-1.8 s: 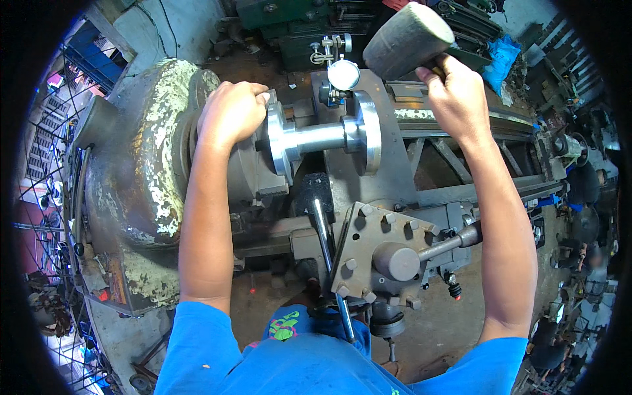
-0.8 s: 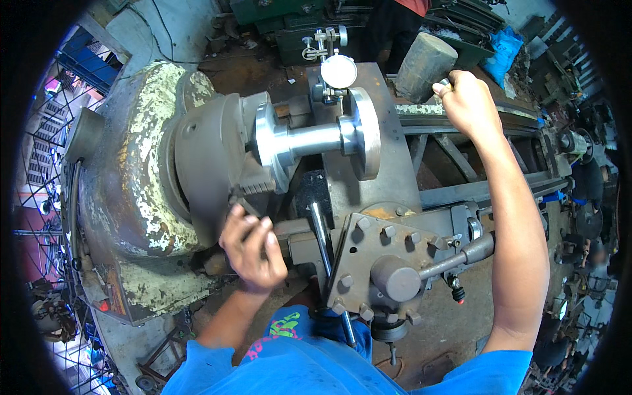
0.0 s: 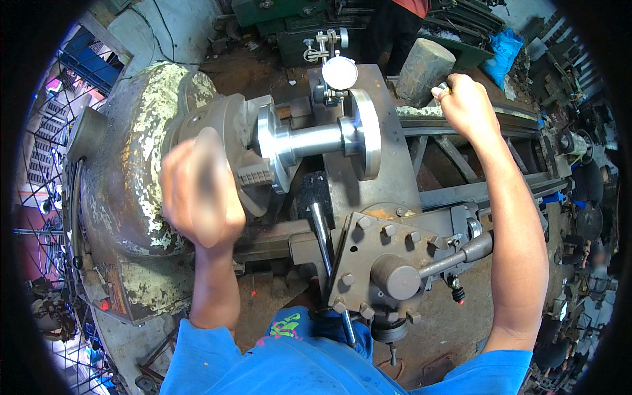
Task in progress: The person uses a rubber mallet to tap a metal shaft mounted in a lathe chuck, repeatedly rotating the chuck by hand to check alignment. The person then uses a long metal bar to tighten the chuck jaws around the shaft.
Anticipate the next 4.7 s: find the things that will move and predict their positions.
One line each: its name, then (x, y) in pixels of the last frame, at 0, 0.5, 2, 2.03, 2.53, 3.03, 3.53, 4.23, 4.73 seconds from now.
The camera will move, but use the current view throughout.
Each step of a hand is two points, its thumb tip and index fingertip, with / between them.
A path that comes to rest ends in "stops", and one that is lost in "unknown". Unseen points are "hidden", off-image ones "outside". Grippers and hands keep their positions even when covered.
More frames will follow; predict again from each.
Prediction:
black rubber mallet: (425, 72) (423, 74) (422, 73) (422, 72) (418, 60) (398, 68) (426, 22) (423, 47) (398, 31)
left hand: (214, 159)/(212, 137) (258, 115)/(251, 91) (254, 130)/(252, 105) (255, 130)/(253, 107) (254, 148)/(254, 122) (256, 158)/(256, 131) (259, 174)/(258, 147) (254, 150)/(256, 124) (255, 156)/(255, 128)
right hand: (435, 88)/(448, 93) (433, 89)/(447, 93) (433, 88)/(448, 93) (433, 87)/(448, 93) (430, 79)/(442, 83) (417, 85)/(425, 86) (439, 52)/(436, 43) (434, 69)/(446, 78) (413, 49)/(429, 51)

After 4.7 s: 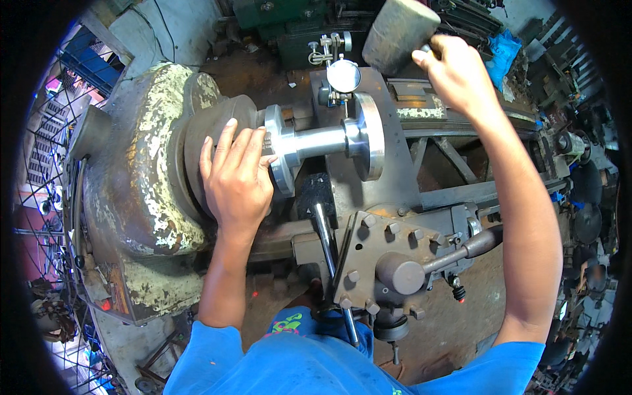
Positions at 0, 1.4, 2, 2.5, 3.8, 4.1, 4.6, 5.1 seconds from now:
black rubber mallet: (400, 36) (428, 42) (428, 46) (426, 49) (425, 54) stops
left hand: (261, 156)/(262, 129) (320, 304)/(321, 308) (313, 306)/(310, 306) (260, 148)/(259, 129) (264, 199)/(267, 185) (253, 133)/(242, 100) (273, 179)/(263, 159) (293, 226)/(281, 203)
right hand: (415, 53)/(430, 55) (437, 58)/(451, 64) (437, 61)/(451, 67) (435, 64)/(449, 65) (432, 69)/(445, 74) stops

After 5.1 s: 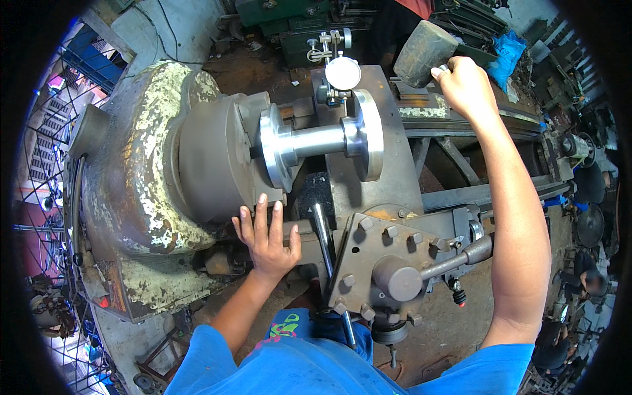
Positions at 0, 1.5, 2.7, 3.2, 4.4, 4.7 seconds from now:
black rubber mallet: (426, 53) (427, 56) (416, 52) (409, 50) (394, 65) (394, 63)
left hand: (291, 227)/(278, 203) (289, 217)/(278, 194) (260, 99)/(257, 93) (255, 107)/(252, 96) (255, 143)/(253, 120) (256, 149)/(255, 126)
right hand: (433, 69)/(447, 74) (435, 71)/(450, 77) (427, 67)/(441, 67) (422, 66)/(433, 62) (412, 76)/(420, 75) (410, 74)/(419, 74)

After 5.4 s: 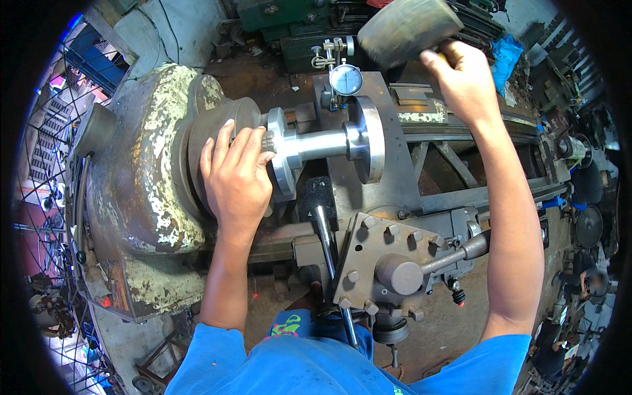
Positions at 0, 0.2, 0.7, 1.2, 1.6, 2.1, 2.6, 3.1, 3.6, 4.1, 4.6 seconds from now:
black rubber mallet: (410, 30) (390, 64) (428, 36) (428, 95) (430, 96) (432, 95) (433, 95) (433, 93) (431, 91) (430, 87) (426, 76)
left hand: (264, 152)/(261, 129) (264, 151)/(262, 128) (264, 151)/(261, 128) (277, 198)/(264, 170) (300, 252)/(301, 239) (271, 220)/(273, 205) (265, 108)/(257, 88) (264, 141)/(258, 116) (289, 213)/(276, 179) (264, 107)/(262, 90) (271, 139)/(261, 119)
right hand: (417, 55)/(423, 58) (408, 80)/(416, 74) (439, 57)/(449, 63) (442, 105)/(448, 99) (441, 106)/(454, 101) (444, 107)/(452, 103) (442, 104)/(456, 108) (441, 102)/(454, 106) (441, 103)/(452, 102) (440, 99)/(452, 97) (436, 90)/(447, 91)

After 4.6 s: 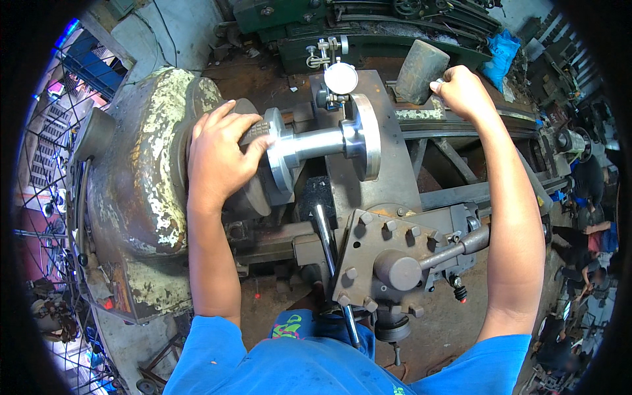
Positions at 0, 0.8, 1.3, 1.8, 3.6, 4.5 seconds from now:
black rubber mallet: (422, 72) (408, 61) (390, 68) (405, 25) (411, 23) (417, 78)
left hand: (268, 139)/(257, 119) (268, 118)/(253, 102) (265, 133)/(256, 114) (266, 133)/(256, 114) unknown
right hand: (432, 86)/(443, 87) (422, 75)/(430, 71) (406, 82)/(414, 72) (418, 50)/(420, 43) (423, 48)/(425, 41) (429, 91)/(440, 85)

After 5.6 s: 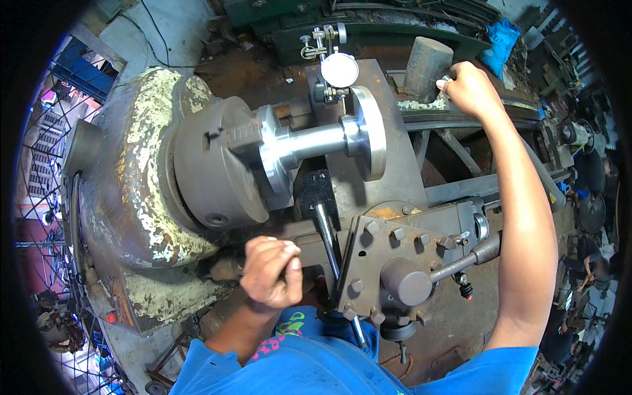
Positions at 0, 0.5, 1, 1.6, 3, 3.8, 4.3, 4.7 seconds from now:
black rubber mallet: (428, 70) (420, 72) (417, 73) stops
left hand: (292, 257)/(293, 247) (213, 118)/(205, 100) (257, 132)/(247, 121) (300, 249)/(285, 225) (251, 115)/(242, 90) (269, 191)/(247, 168) (267, 243)/(262, 225) (259, 160)/(252, 129)

